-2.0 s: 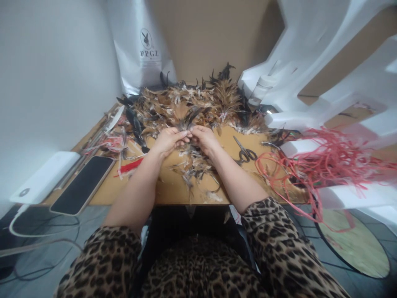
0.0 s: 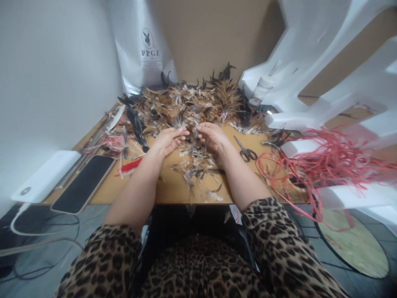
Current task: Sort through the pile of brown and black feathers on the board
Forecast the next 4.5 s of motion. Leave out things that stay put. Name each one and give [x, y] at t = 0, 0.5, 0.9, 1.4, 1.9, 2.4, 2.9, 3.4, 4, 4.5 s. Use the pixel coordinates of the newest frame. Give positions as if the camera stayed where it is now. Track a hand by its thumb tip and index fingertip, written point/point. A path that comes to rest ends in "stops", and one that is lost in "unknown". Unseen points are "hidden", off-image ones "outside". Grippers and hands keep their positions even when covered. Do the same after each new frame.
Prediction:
bunch of brown feathers: [177, 117] [178, 118] [184, 120] [178, 117] [177, 117] [180, 118] [185, 121] [185, 120] [184, 119] [181, 117]
left hand: [184, 130]/[186, 130] [184, 131]/[186, 131] [188, 135]/[190, 135] [184, 131]/[186, 131] [183, 131]/[185, 129] [186, 132]/[187, 132] [189, 136]/[192, 136] [189, 134]/[189, 136] [189, 133]/[190, 134] [189, 132]/[189, 132]
right hand: [196, 128]/[199, 128] [195, 129]/[197, 127] [191, 132]/[192, 131] [204, 119]/[206, 121] [207, 132]/[209, 136] [200, 134]/[203, 135] [196, 126]/[200, 130] [195, 126]/[197, 128] [190, 128]/[194, 132] [198, 125]/[199, 127]

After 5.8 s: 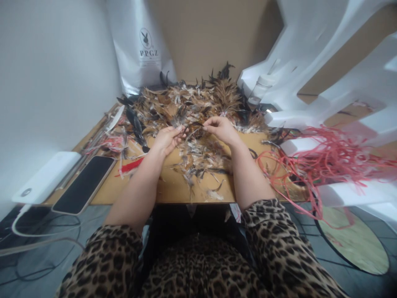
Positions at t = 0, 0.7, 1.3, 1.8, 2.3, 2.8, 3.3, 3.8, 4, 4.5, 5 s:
bunch of brown feathers: [176, 116] [181, 118] [181, 118] [184, 120] [184, 120] [168, 112] [171, 114] [171, 114] [171, 114] [174, 114] [176, 115]
dark-tipped brown feather: [194, 126] [198, 118] hidden hidden hidden hidden hidden hidden hidden hidden hidden
curved black feather: hidden hidden hidden hidden hidden hidden hidden hidden hidden [190, 131] [185, 113]
left hand: [183, 128]/[184, 128] [187, 131]/[190, 130] [187, 132]/[188, 132] [189, 134]/[190, 135] [190, 134]/[189, 137] [178, 124]/[178, 125] [181, 125]/[181, 126] [181, 126]/[181, 126] [181, 126]/[181, 126] [182, 127]/[183, 127] [183, 130]/[185, 129]
right hand: [203, 129]/[204, 127] [191, 129]/[191, 133] [193, 127]/[196, 129] [190, 128]/[194, 131] [199, 120]/[202, 125] [195, 136]/[192, 132] [192, 128]/[192, 130] [186, 145]/[187, 140] [187, 139]/[188, 139] [192, 127]/[194, 129] [191, 133]/[190, 135]

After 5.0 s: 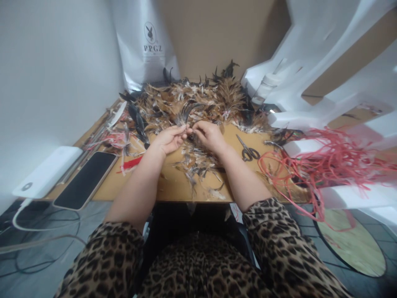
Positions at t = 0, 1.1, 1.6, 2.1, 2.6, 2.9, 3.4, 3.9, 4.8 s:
bunch of brown feathers: [180, 113] [182, 113] [189, 117] [174, 110] [173, 111] [168, 109] [167, 109] [169, 111] [176, 113]
left hand: [186, 128]/[188, 126] [190, 127]/[191, 128] [193, 132]/[192, 134] [184, 121]/[184, 124] [185, 122]/[184, 124] [181, 121]/[180, 124] [179, 122]/[180, 123] [180, 123]/[181, 125] [185, 126]/[185, 128]
right hand: [194, 131]/[193, 133] [194, 124]/[198, 128] [193, 126]/[196, 129] [187, 147]/[186, 146] [200, 143]/[199, 144] [202, 142]/[200, 142] [202, 145]/[200, 146] [206, 143]/[206, 145] [214, 143]/[213, 144]

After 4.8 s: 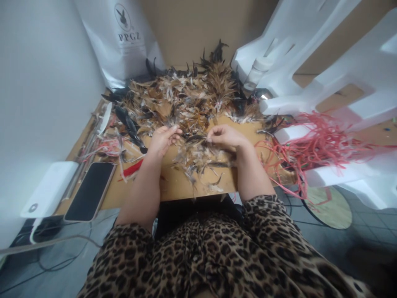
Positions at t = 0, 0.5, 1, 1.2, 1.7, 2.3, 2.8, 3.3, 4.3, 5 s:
bunch of brown feathers: [167, 113] [165, 113] [162, 112] [161, 112] [158, 110] [157, 111] [161, 112] [171, 116] stops
left hand: [178, 127]/[178, 128] [175, 126]/[175, 126] [174, 125]/[174, 126] [173, 125]/[174, 126] [171, 123]/[171, 123] [169, 122]/[170, 122] [172, 123]/[172, 124] [179, 130]/[182, 130] stops
right hand: [208, 141]/[208, 141] [214, 143]/[211, 142] [195, 138]/[192, 137] [190, 146]/[184, 145] [195, 134]/[191, 132] [190, 135]/[186, 134] [187, 130]/[187, 131] [186, 129]/[187, 129] [185, 126]/[187, 129] [181, 133]/[181, 126]

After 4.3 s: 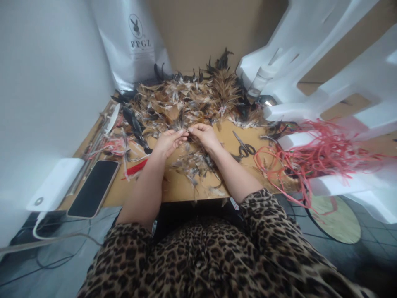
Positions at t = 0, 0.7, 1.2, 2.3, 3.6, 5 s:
bunch of brown feathers: [175, 118] [175, 118] [175, 119] [162, 115] stops
left hand: [185, 132]/[185, 132] [185, 132]/[185, 133] [184, 131]/[185, 132] [174, 124]/[174, 126] stops
right hand: [189, 129]/[191, 131] [185, 135]/[186, 128] [187, 135]/[187, 129] [189, 141]/[190, 137] [198, 132]/[200, 134] [212, 117]/[213, 115]

